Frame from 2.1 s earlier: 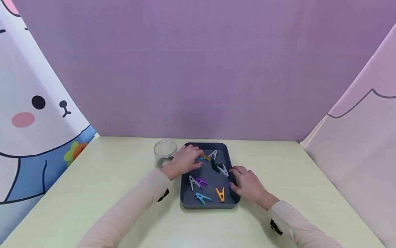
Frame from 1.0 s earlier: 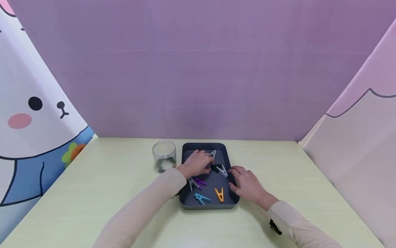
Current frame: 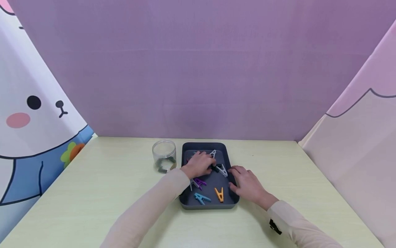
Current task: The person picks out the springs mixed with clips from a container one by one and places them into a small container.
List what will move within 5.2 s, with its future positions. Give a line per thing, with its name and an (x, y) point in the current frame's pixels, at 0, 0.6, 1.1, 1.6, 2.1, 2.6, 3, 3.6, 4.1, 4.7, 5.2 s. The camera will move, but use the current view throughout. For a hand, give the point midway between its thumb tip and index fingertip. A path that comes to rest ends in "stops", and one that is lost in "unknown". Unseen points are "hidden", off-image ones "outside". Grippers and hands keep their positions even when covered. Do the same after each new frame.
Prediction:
dark brown spring: (215, 169) (215, 169) (215, 170) (213, 169) (211, 169) (203, 165) (192, 157) (176, 145) (163, 145) (164, 152) hidden
left hand: (212, 169) (212, 170) (211, 171) (210, 170) (207, 170) (199, 165) (189, 158) (172, 146) (163, 146) stops

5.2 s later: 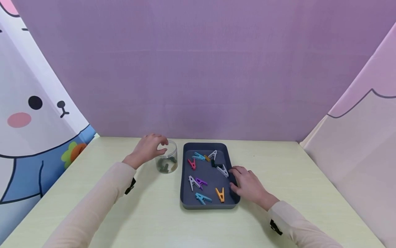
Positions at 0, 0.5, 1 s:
left hand: (165, 148) (173, 145) (189, 153)

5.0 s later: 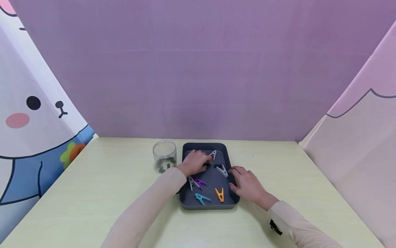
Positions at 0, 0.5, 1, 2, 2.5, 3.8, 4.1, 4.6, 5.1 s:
dark green spring: (209, 165) (206, 163) (201, 157) (175, 144) (167, 146) hidden hidden hidden hidden
left hand: (208, 165) (206, 163) (200, 158) (174, 146) (165, 147) (169, 146) (176, 145) (190, 153) (200, 162)

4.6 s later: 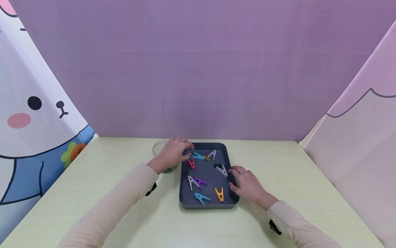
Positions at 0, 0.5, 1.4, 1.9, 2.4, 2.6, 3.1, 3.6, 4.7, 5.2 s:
black spring: (217, 165) (217, 165) (217, 165) (217, 165) (217, 165) (217, 165) (216, 166) (215, 167) (209, 166) (205, 162)
left hand: (191, 153) (201, 162) (208, 164) (211, 165) (213, 165) (214, 166) (213, 167) (212, 168) (208, 166) (204, 162)

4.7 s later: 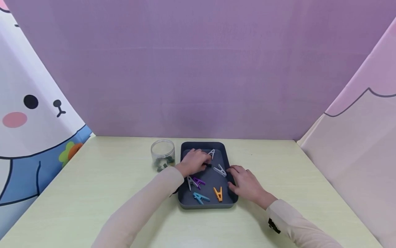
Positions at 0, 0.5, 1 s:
black spring: (208, 165) (203, 161) (192, 153)
left hand: (206, 165) (203, 162) (192, 155)

